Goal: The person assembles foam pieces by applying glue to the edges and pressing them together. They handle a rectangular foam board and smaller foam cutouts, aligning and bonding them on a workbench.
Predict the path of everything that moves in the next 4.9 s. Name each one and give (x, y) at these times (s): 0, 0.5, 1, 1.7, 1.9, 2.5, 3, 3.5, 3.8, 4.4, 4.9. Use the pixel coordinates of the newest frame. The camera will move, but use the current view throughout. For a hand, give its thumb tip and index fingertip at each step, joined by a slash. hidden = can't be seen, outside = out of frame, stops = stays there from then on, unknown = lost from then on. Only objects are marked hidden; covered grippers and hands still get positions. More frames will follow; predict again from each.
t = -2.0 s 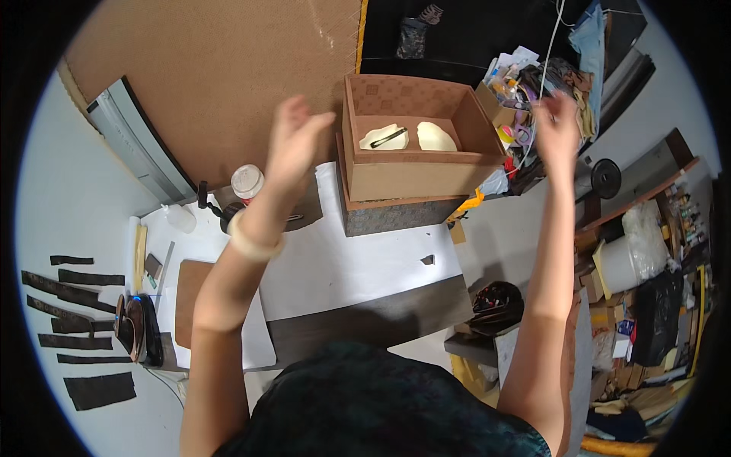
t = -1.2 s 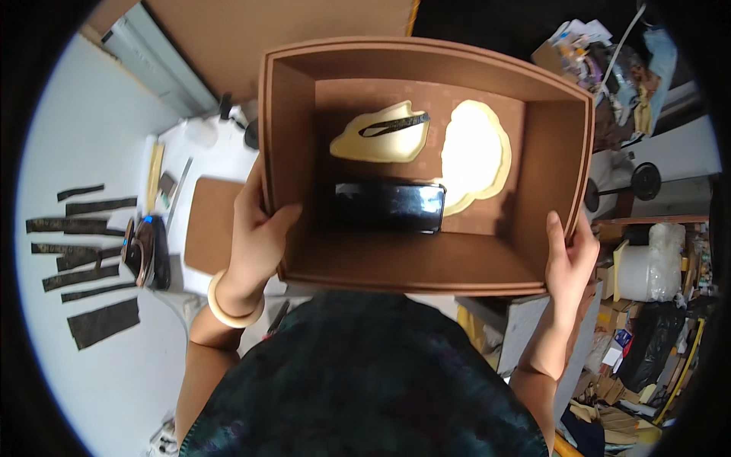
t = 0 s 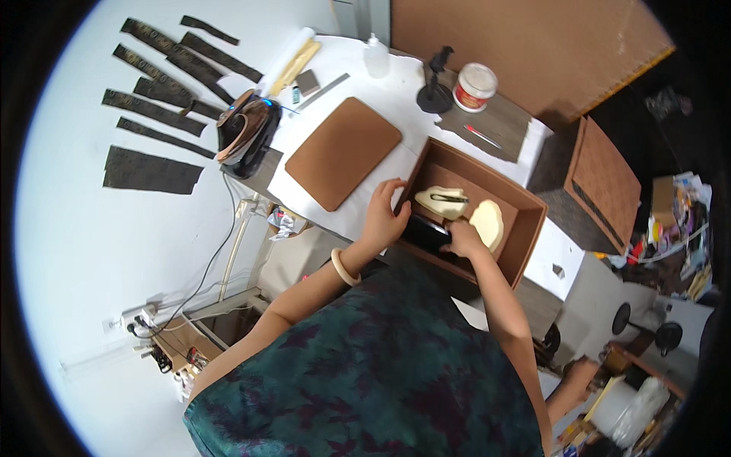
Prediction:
black smartphone: (425, 233) (412, 138) (332, 71) (328, 52) (321, 43) (322, 36) (329, 36) (326, 59) (326, 60) (332, 60) (332, 60)
small dark patterned fabric loop: (449, 198) (449, 198) (449, 198) (449, 198) (449, 198) (449, 198) (449, 198) (449, 198) (449, 198) (448, 215) (343, 156)
left hand: (406, 204)/(404, 182) (442, 182)/(420, 149) (345, 77)/(321, 79) (343, 57)/(323, 52) (338, 52)/(312, 45) (340, 43)/(313, 38) (345, 44)/(321, 39) (333, 67)/(312, 63) (345, 68)/(334, 56) (436, 213)/(443, 195) (405, 180)/(395, 144)
right hand: (444, 251)/(447, 227) (423, 187)/(438, 174) (437, 189)/(452, 177) (432, 205)/(446, 192) (427, 207)/(439, 192) (425, 213)/(437, 198) (422, 210)/(434, 198) (443, 239)/(451, 230) (452, 252)/(463, 235) (440, 226)/(444, 217) (428, 244)/(421, 191)

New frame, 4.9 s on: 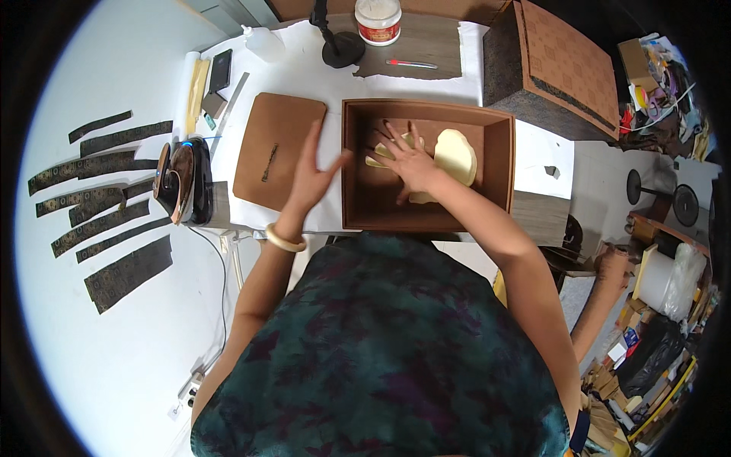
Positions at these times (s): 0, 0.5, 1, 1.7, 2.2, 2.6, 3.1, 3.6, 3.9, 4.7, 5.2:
brown open box frame: (428, 166) (424, 167) (451, 181) (428, 187) (356, 135) (573, 50) (592, 71) (598, 104) stops
yellow foam block with cutouts: (440, 160) (440, 160) (440, 160) (440, 160) (440, 160) (440, 160) (440, 160) (440, 160) (440, 160) (464, 190) (470, 187)
brown sheet with two cutouts: (428, 162) (428, 162) (428, 162) (428, 162) (428, 162) (428, 162) (428, 162) (428, 162) (428, 162) (456, 185) (465, 185)
left hand: (345, 154)/(318, 122) (351, 167)/(351, 128) (372, 185)/(365, 125) (327, 182)/(326, 103) (237, 184)/(231, 124) outside (562, 5)/(550, 2) (544, 310)/(559, 299) (518, 328)/(528, 321) (316, 158)/(325, 137) (381, 144)/(380, 133)
right hand: (403, 202)/(371, 152) (382, 203)/(358, 151) (371, 206)/(354, 149) (407, 215)/(399, 184) (472, 181)/(475, 163) (657, 123)/(655, 115) (660, 114)/(655, 109) (488, 185)/(497, 176) (466, 183)/(484, 174) (515, 251)/(540, 230) (518, 228)/(519, 213)

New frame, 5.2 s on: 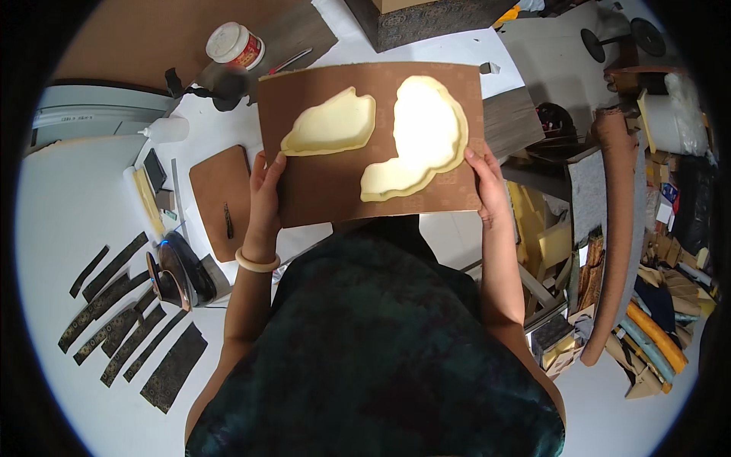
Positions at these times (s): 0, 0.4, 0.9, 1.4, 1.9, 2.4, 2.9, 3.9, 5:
yellow foam block with cutouts: (379, 142) (433, 118) (461, 135) (362, 144) (335, 155) (335, 155) (335, 155) (335, 155) (345, 150)
brown sheet with two cutouts: (375, 143) (421, 122) (430, 130) (358, 145) (341, 155) (341, 155) (341, 155) (340, 146) (227, 205)
left hand: (277, 158)/(277, 147) (250, 154)/(246, 111) (246, 164)/(245, 118) (288, 164)/(285, 161) (299, 195)/(284, 190) (336, 133)/(334, 126) (339, 102)/(338, 103) (295, 200)/(283, 192) (307, 182)/(299, 177)
right hand: (464, 150)/(463, 133) (544, 166)/(540, 129) (540, 202)/(547, 152) (429, 134)/(426, 127) (365, 120)/(369, 120) (419, 111)/(420, 113) (485, 195)/(493, 192) (428, 131)/(428, 126) (410, 143)/(423, 132)

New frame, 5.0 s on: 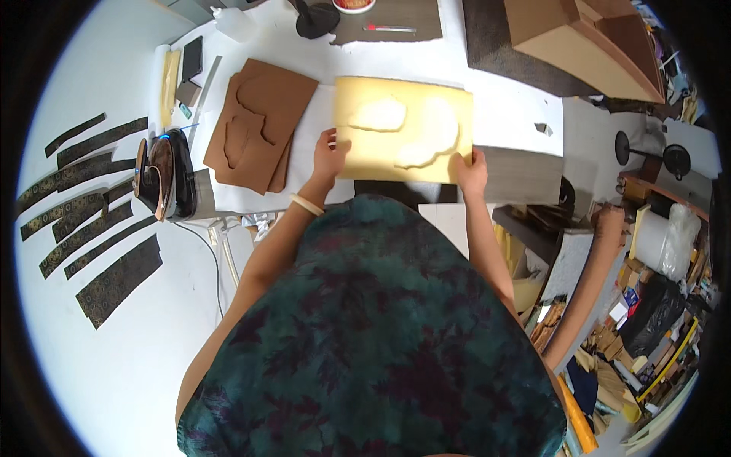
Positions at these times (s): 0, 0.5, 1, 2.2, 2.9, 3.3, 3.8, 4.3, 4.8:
yellow foam block with cutouts: (403, 130) (400, 114) stops
translucent glue bottle with yellow label: (233, 23) (233, 23) (229, 21) (281, 187) (373, 265) (354, 274) (306, 183) stops
left hand: (350, 141)/(342, 132) (329, 139)/(315, 126) (250, 18)/(212, 29) (253, 190)/(246, 150) (346, 266)/(354, 211) (346, 264)/(341, 230) (314, 174)/(276, 160) (347, 159)/(347, 156) (322, 197)/(323, 197)
right hand: (456, 154)/(468, 151) (467, 145)/(475, 136) (443, 137)/(443, 127) (398, 230)/(390, 232) (423, 210)/(422, 203) (399, 229)/(399, 220) (424, 161)/(421, 160) (421, 147)/(421, 144) (446, 215)/(444, 210)

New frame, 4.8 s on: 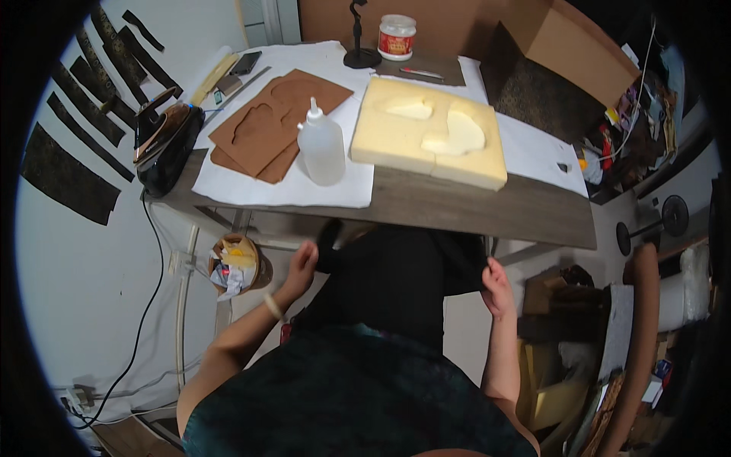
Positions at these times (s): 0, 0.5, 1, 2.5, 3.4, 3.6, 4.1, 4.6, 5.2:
translucent glue bottle with yellow label: (321, 146) (321, 146) (320, 154) (313, 244) (312, 251) (317, 245) (314, 262) (361, 259) (385, 258)
left hand: (313, 252)/(315, 253) (281, 250)/(275, 247) (304, 117)/(308, 104) (261, 193)/(276, 176) (251, 193)/(259, 169) (256, 192)/(255, 176) (182, 204)/(192, 203) (196, 241)/(196, 249) (193, 237)/(198, 249)
right hand: (477, 273)/(472, 269) (455, 326)/(457, 325) (359, 198)/(367, 171) (309, 287)/(328, 218) (319, 301)/(325, 235) (323, 277)/(341, 223) (320, 294)/(329, 235) (353, 299)/(365, 239) (368, 302)/(398, 244)

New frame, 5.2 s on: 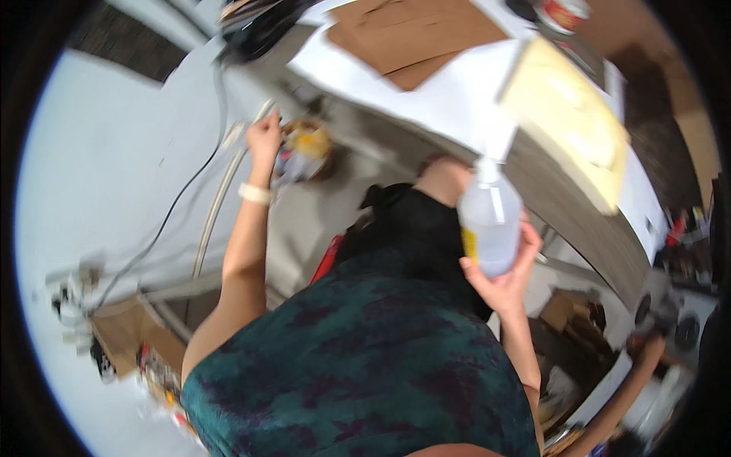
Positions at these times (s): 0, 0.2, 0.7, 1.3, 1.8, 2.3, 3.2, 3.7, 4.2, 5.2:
translucent glue bottle with yellow label: (490, 219) (500, 233) (571, 246) (632, 223) (623, 187) (625, 177) (631, 170) (632, 171) (632, 171) (624, 172)
left hand: (270, 116)/(271, 129) (421, 187)/(434, 125) (567, 201)/(576, 219) (553, 153)/(570, 134) (543, 139)/(551, 128) stops
right hand: (464, 261)/(517, 217) (478, 283)/(535, 239) (562, 294)/(624, 267) (642, 250)/(643, 222) (624, 186)/(633, 180) (621, 171)/(632, 166) (627, 163)/(635, 159) (628, 162)/(635, 159) (628, 162)/(635, 159) (616, 159)/(624, 159)

